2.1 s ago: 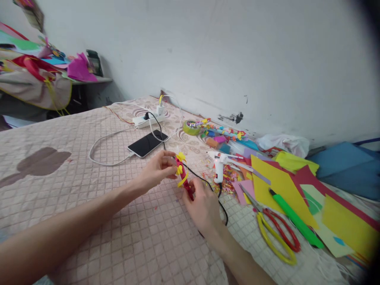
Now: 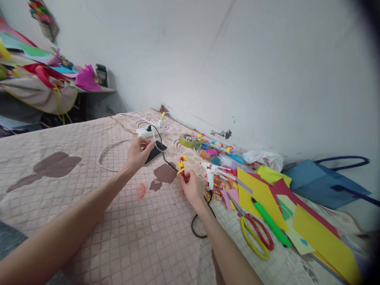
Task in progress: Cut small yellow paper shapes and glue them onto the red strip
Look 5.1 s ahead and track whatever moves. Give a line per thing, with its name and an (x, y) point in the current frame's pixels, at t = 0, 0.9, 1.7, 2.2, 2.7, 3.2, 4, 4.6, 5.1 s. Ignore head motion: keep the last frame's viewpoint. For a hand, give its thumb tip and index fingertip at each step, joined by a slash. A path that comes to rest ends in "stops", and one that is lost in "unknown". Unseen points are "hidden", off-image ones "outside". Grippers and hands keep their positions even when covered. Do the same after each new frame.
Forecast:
left hand: (154, 142)/(151, 146) (156, 143)/(156, 146) (158, 147)/(157, 147) (219, 208)/(215, 214) (248, 229)/(249, 239) outside (239, 258)/(239, 257) (241, 263)/(253, 255) (238, 247)/(237, 255)
right hand: (183, 175)/(185, 179) (174, 160)/(175, 159) (220, 202)/(218, 209) (246, 219)/(245, 229) (240, 227)/(235, 224) (274, 218)/(270, 220) (244, 241)/(234, 241) (254, 234)/(233, 224) (244, 228)/(239, 241)

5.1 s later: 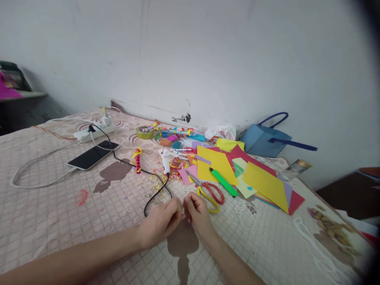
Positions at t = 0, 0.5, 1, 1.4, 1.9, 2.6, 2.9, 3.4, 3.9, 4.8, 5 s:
red and yellow handled scissors: (205, 191) (205, 191) (205, 191) (205, 191) (208, 191) (213, 187) stops
pink paper piece: (189, 174) (189, 174) (189, 174) (189, 174) (189, 174) (188, 173) (189, 173) (196, 171) (202, 170) (182, 190) (187, 191)
left hand: (180, 214)/(178, 221) (181, 220)/(189, 209) (180, 192)/(176, 187) (168, 179)/(171, 179) (166, 179)/(170, 180) (170, 187)/(170, 185) (170, 188)/(170, 187) (173, 205)/(178, 206) (174, 198)/(178, 187) (173, 196)/(176, 192) (177, 202)/(179, 197)
right hand: (185, 197)/(186, 208) (191, 195)/(188, 200) (186, 183)/(188, 178) (204, 192)/(208, 188) (207, 191)/(214, 188) (186, 185)/(188, 183) (194, 181)/(191, 182) (200, 177)/(198, 179) (217, 173)/(216, 176) (193, 186)/(186, 187) (188, 189)/(187, 185)

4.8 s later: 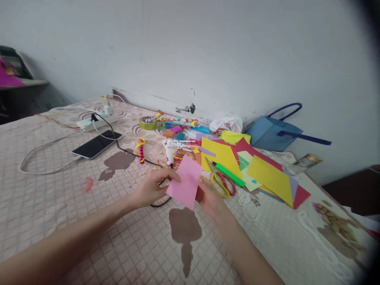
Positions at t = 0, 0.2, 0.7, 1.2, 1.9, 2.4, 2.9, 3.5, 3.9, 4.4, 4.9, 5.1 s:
pink paper piece: (186, 181) (191, 182) (187, 175) (184, 172) (182, 173) stops
left hand: (177, 187)/(179, 183) (181, 193)/(182, 188) (180, 184)/(174, 184) (180, 187)/(174, 185) (179, 183)/(173, 174) (180, 185)/(174, 171) (180, 185)/(175, 173) (179, 182)/(176, 179) (181, 187)/(179, 181) (180, 184)/(178, 179) (175, 173)/(179, 176) (178, 179)/(175, 180)
right hand: (197, 177)/(190, 179) (192, 181)/(191, 177) (195, 178)/(188, 182) (189, 182)/(187, 180) (195, 178)/(186, 179) (186, 184)/(186, 188) (183, 186)/(183, 189) (186, 184)/(185, 191) (187, 183)/(186, 193) (185, 185)/(186, 188) (188, 181)/(188, 190) (188, 182)/(188, 189)

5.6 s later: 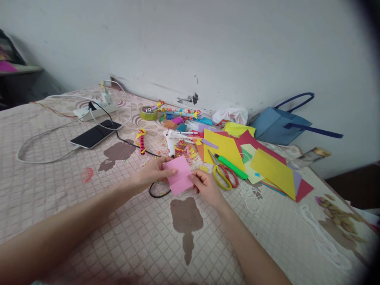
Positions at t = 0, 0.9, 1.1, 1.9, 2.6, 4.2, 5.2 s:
red and yellow handled scissors: (221, 171) (221, 171) (221, 171) (221, 171) (220, 170) (186, 183) (195, 179)
pink paper piece: (179, 175) (168, 188) (163, 196) (164, 196) (167, 182) (162, 194) (170, 176)
left hand: (179, 172)/(178, 168) (178, 175)/(174, 177) (177, 182)/(174, 181) (177, 174)/(171, 184) (175, 177)/(170, 179) (176, 184)/(172, 182) (176, 175)/(173, 172)
right hand: (190, 174)/(192, 181) (180, 184)/(182, 191) (177, 188)/(181, 195) (178, 187)/(180, 193) (218, 171)/(224, 169) (175, 188)/(187, 181) (182, 179)/(193, 176)

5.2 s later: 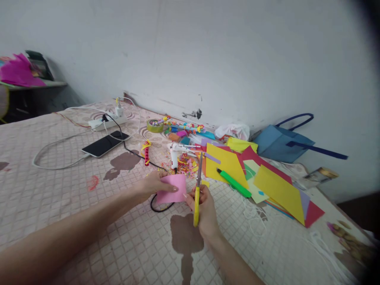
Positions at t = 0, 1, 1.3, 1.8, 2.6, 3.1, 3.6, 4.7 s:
red and yellow handled scissors: (197, 194) (177, 216) (178, 215) (179, 215) (181, 212) stops
pink paper piece: (172, 188) (160, 161) (160, 162) (160, 161) (161, 166) (160, 166) (160, 165) (163, 170)
left hand: (179, 189)/(176, 184) (164, 162)/(163, 159) (164, 162)/(164, 159) (164, 162)/(163, 158) (166, 167)/(167, 163) (165, 167)/(166, 162) (165, 166)/(165, 162) (168, 172)/(167, 168)
right hand: (184, 193)/(195, 191) (191, 206)/(170, 230) (189, 203)/(172, 228) (189, 203)/(171, 228) (191, 202)/(171, 222) stops

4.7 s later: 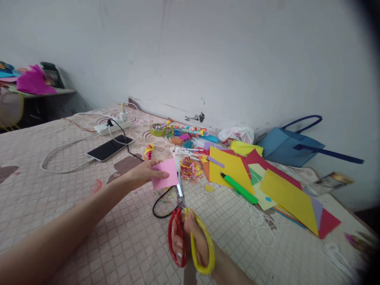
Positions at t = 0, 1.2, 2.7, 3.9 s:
red and yellow handled scissors: (185, 217) (184, 219) (184, 221) (196, 210)
pink paper piece: (165, 174) (166, 177) (167, 180) (168, 189)
left hand: (170, 176)/(169, 172) (170, 179)/(171, 173) (171, 184)/(171, 177) (172, 192)/(174, 187)
right hand: (192, 210)/(176, 231) (192, 210)/(175, 231) (192, 211)/(173, 232) (195, 203)/(187, 218)

